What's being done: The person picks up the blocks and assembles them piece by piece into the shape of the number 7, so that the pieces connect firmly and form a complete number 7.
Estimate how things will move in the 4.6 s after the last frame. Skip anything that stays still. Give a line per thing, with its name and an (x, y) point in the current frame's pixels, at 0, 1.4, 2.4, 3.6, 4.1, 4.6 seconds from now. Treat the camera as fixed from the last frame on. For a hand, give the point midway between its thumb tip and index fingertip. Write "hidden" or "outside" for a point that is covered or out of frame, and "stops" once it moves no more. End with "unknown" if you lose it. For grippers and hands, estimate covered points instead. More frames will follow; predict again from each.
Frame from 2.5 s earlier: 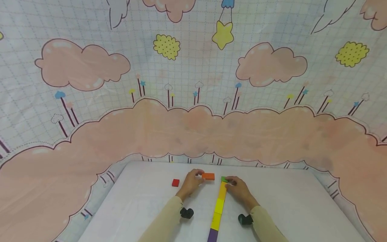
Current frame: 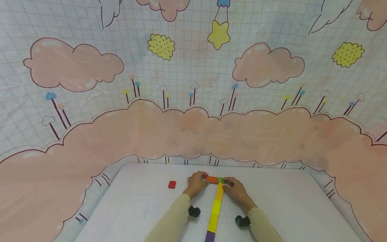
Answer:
left hand: (205, 179) (204, 179) (205, 180) (202, 174) (195, 171) (190, 175)

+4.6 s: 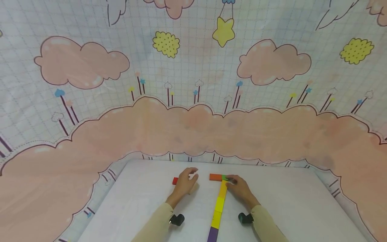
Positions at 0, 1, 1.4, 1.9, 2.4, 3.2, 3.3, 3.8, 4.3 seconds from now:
left hand: (194, 172) (189, 184) (188, 187) (187, 189) (188, 190) (186, 190) (186, 190) (185, 189) (184, 183)

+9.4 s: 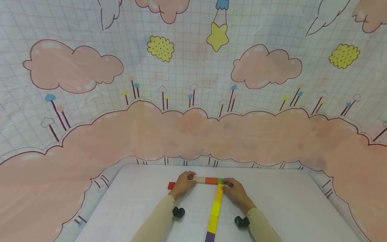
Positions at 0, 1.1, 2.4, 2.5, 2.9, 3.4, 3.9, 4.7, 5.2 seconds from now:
left hand: (192, 178) (187, 182) (171, 187) (170, 187) (166, 184) stops

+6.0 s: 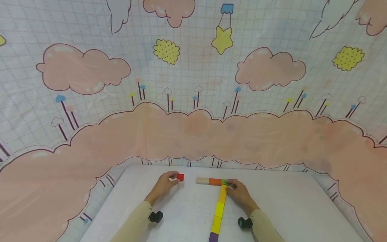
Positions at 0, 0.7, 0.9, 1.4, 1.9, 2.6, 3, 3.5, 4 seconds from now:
small red cube: (180, 177) (187, 177) (188, 176) (190, 176) (191, 178) (193, 179) stops
left hand: (176, 177) (182, 176) (183, 176) (185, 176) (186, 177) (188, 178) stops

